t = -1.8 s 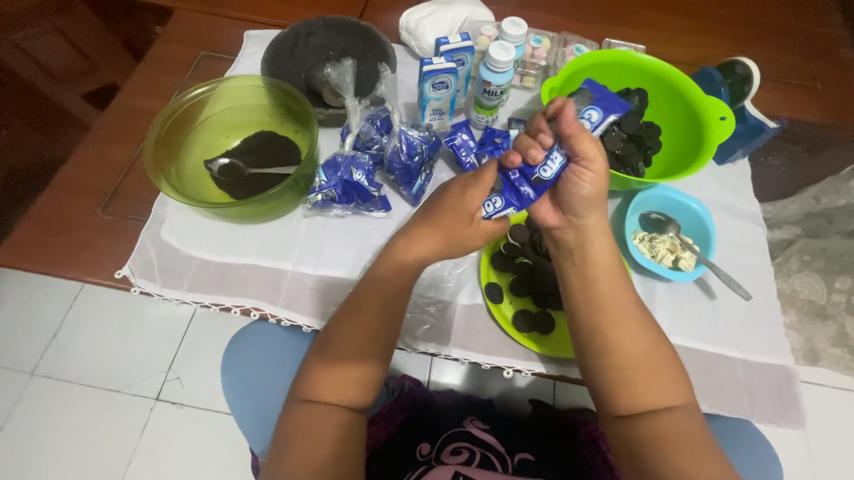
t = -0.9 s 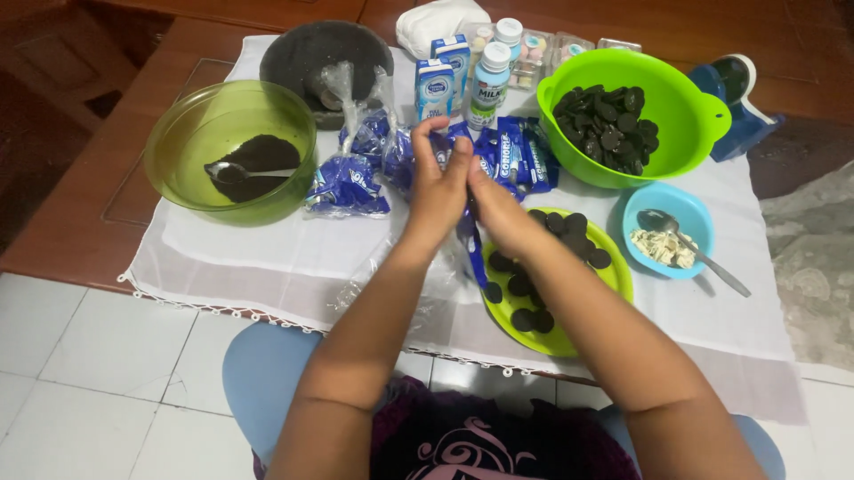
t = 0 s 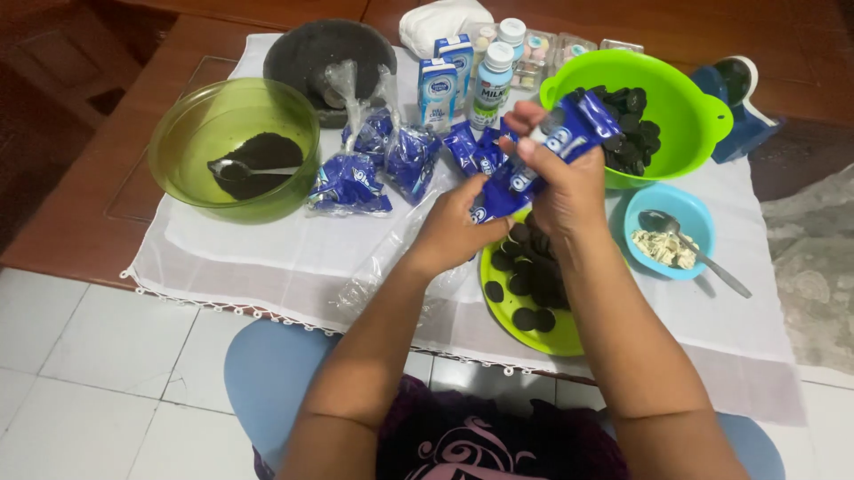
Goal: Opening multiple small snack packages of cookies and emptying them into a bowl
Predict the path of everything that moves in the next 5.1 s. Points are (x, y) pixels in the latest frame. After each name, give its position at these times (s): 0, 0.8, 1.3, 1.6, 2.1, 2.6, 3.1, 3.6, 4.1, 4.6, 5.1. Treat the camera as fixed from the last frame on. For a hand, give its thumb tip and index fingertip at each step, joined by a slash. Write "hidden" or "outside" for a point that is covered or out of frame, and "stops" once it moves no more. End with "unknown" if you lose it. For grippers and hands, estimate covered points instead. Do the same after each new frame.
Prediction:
bunch of blue cookie packets: (539, 157) (541, 190) (491, 166) (493, 150) (503, 146) stops
clear plastic bag: (390, 267) (390, 267) (390, 267) (390, 267) (390, 267) (432, 240) (424, 174) (443, 119) (502, 176) (484, 164) (493, 168)
left hand: (522, 227)/(507, 189) (496, 258)/(518, 231) (500, 167)/(469, 147) (499, 137)/(453, 116) (479, 279)/(459, 243) (414, 265)/(399, 263) (379, 204)/(361, 209) (397, 201)/(392, 212) (489, 240)/(475, 196) (454, 179)/(459, 169) (509, 184)/(488, 169)
right hand: (514, 143)/(529, 110) (530, 142)/(527, 152) (494, 141)/(522, 117) (491, 166)/(500, 138) (508, 184)/(507, 160) (487, 231)/(478, 206) (472, 222)/(463, 204) (459, 230)/(453, 220) (526, 158)/(527, 154) (523, 164)/(521, 157) (532, 156)/(525, 157)

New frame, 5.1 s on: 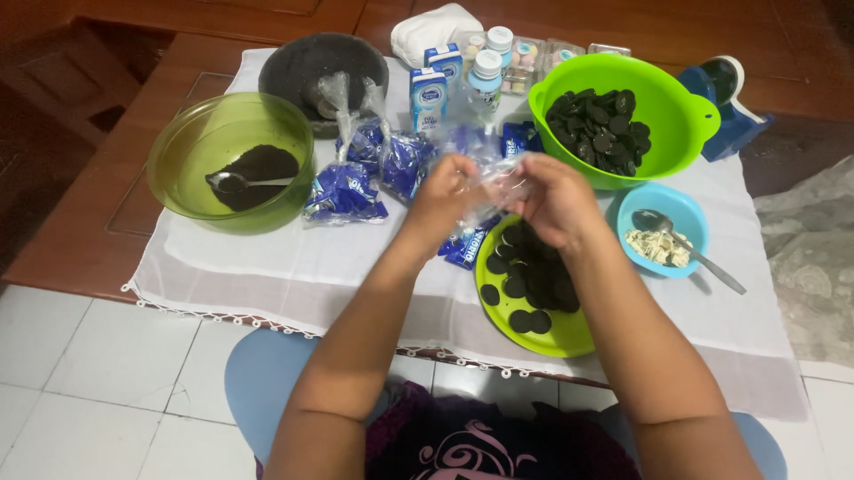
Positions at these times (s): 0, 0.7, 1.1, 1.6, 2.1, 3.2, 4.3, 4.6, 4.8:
clear plastic bag: (483, 173) (492, 188) (494, 188) (488, 184) (489, 177) (461, 215) (435, 220) stops
blue cookie packet: (466, 247) (466, 247) (466, 247) (466, 247) (466, 247) (466, 247) (463, 240) (523, 222) (538, 229)
left hand: (498, 188)/(478, 175) (479, 198)/(475, 187) (485, 198)/(457, 161) (463, 191)/(475, 168) (464, 197)/(475, 162) (450, 222)/(457, 193) (442, 208)/(452, 190) (506, 226)/(523, 209) (542, 236)/(537, 208)
right hand: (522, 160)/(516, 162) (514, 180)/(513, 160) (515, 174)/(518, 159) (480, 212)/(501, 176) (494, 217)/(492, 216) (480, 239)/(478, 237) (492, 215)/(495, 200) (537, 217)/(535, 208) (560, 226)/(559, 207)

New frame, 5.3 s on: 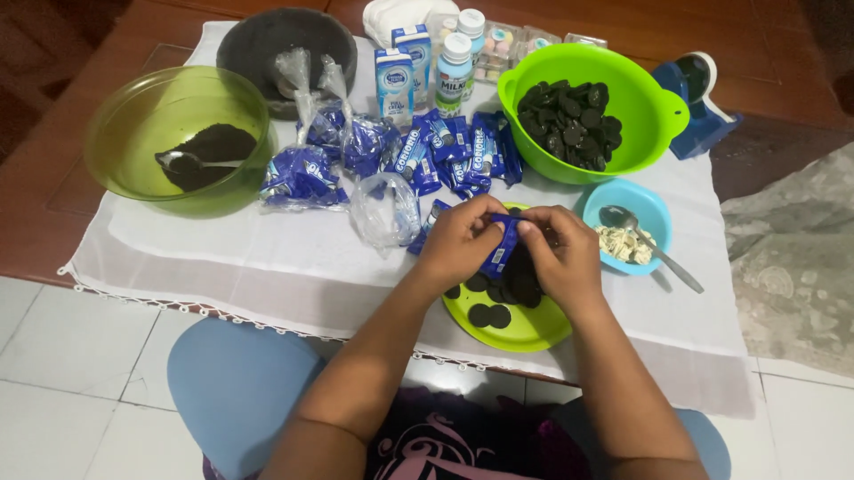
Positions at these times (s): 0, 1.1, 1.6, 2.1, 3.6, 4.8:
blue cookie packet: (500, 244) (507, 257) (496, 210) (511, 200) (493, 228) (448, 217)
left hand: (500, 227)/(507, 215) (523, 234)/(525, 221) (477, 181)/(480, 171) (534, 247)/(531, 217) (481, 170)/(487, 175) (461, 171)/(456, 160)
right hand: (522, 222)/(522, 215) (535, 223)/(536, 225) (514, 252)/(518, 235) (550, 224)/(542, 229) (533, 301)/(514, 308) (534, 253)/(535, 221)

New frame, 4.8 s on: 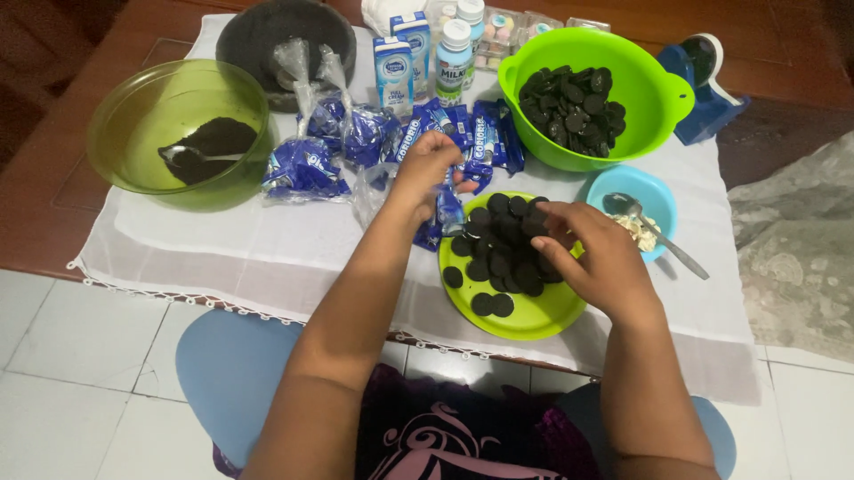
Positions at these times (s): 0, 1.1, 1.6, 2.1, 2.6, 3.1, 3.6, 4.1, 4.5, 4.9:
blue cookie packet: (450, 207) hidden (477, 267) (483, 267) (488, 267) (493, 268) (471, 246) (474, 238) (470, 236) (467, 234)
blue cookie packet: hidden (543, 218) (547, 205) (521, 223) (532, 248) (534, 261) (515, 217) (519, 215) (541, 226) (541, 235)
left hand: (463, 161)/(457, 150) (535, 239)/(548, 240) (534, 246)/(521, 214) (515, 211)/(527, 206) (536, 213)/(540, 215) (540, 210)/(546, 213) (504, 183)/(509, 179) (505, 171)/(503, 159) (534, 223)/(534, 224) (541, 217)/(531, 224)
right hand: (537, 242)/(537, 209) (581, 199)/(557, 195) (556, 216)/(584, 185) (533, 221)/(536, 196) (544, 214)/(547, 215) (553, 215)/(546, 221) (560, 212)/(560, 195) (548, 225)/(543, 222) (550, 218)/(548, 222) (546, 218)/(543, 225)

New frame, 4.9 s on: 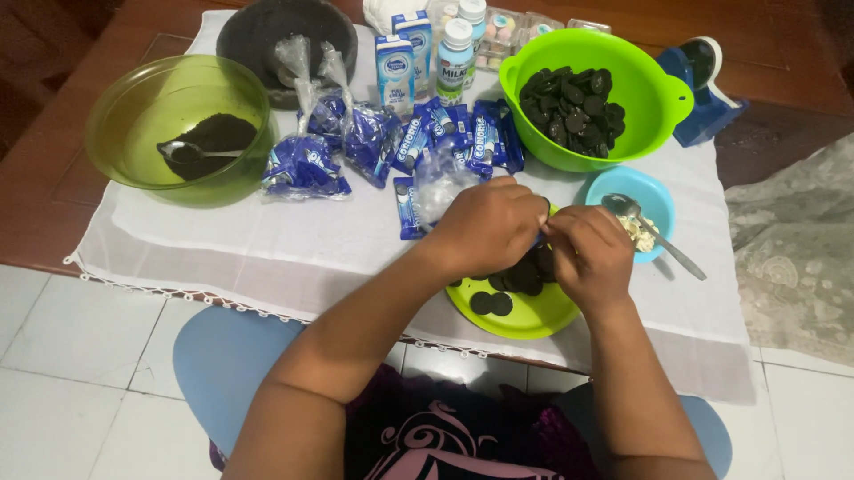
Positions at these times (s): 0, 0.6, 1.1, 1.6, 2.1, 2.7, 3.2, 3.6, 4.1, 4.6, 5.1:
clear plastic bag: (440, 184) (440, 184) (440, 184) (440, 184) (440, 184) (440, 184) (439, 179) (415, 171) (408, 177) (402, 180) (360, 155)
blue cookie packet: (467, 233) (462, 230) (480, 232) (476, 247) (531, 253) (509, 260) (524, 226) (497, 203) (422, 185) hidden hidden
blue cookie packet: (540, 235) (498, 217) (514, 237) (513, 239) (553, 239) (531, 250) (538, 213) (512, 190) (421, 171) hidden hidden
left hand: (540, 216)/(530, 224) (487, 172)/(487, 179) (490, 201)/(489, 209) (488, 201)/(501, 220) (552, 182)/(579, 175) (536, 210)/(540, 184) (448, 231)/(452, 212) (406, 196)/(402, 175) (409, 202)/(412, 171) (407, 190)/(405, 161) (342, 168)/(332, 145)
right hand: (545, 218)/(542, 225) (560, 276)/(541, 284) (580, 241)/(574, 234) (584, 230)/(577, 220) (553, 240)/(559, 234) (516, 245)/(523, 220) (537, 221)/(546, 202) (511, 201)/(521, 173) (442, 190)/(430, 188) (425, 198)/(422, 192) (404, 227)/(434, 220)

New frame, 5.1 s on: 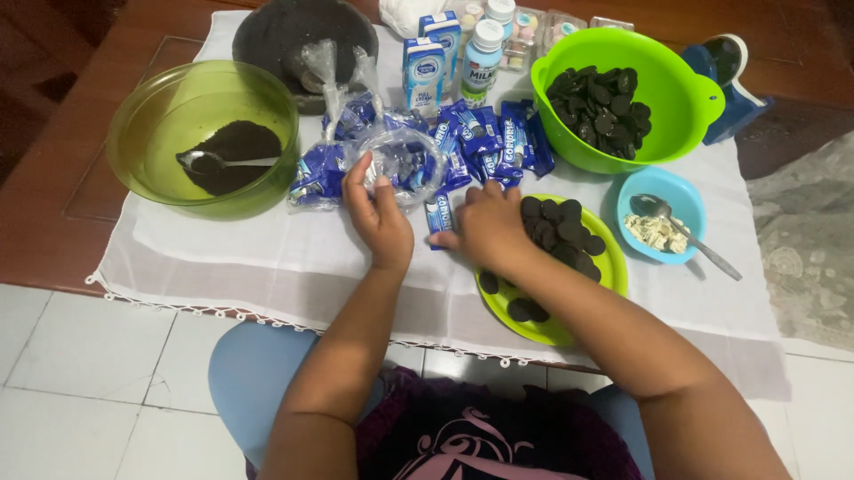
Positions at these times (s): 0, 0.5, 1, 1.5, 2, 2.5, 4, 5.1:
clear plastic bag: (402, 167) (453, 191) (462, 191) (459, 199) stops
blue cookie packet: (439, 219) (517, 195) (532, 210) (532, 222) (520, 211) (549, 225) (559, 259) (559, 248)
left hand: (378, 179)/(368, 156) (442, 199)/(434, 170) (478, 216)/(470, 191) (514, 244)/(508, 219) (486, 218)/(485, 213) (525, 224)/(531, 223) (543, 201)/(534, 204) (544, 168)/(540, 175)
right hand: (437, 236)/(465, 228) (514, 209)/(529, 210) (535, 231)/(549, 194) (568, 208)/(563, 188) (549, 222)/(554, 216) (537, 225)/(535, 217) (612, 286)/(607, 285) (577, 262)/(583, 259)

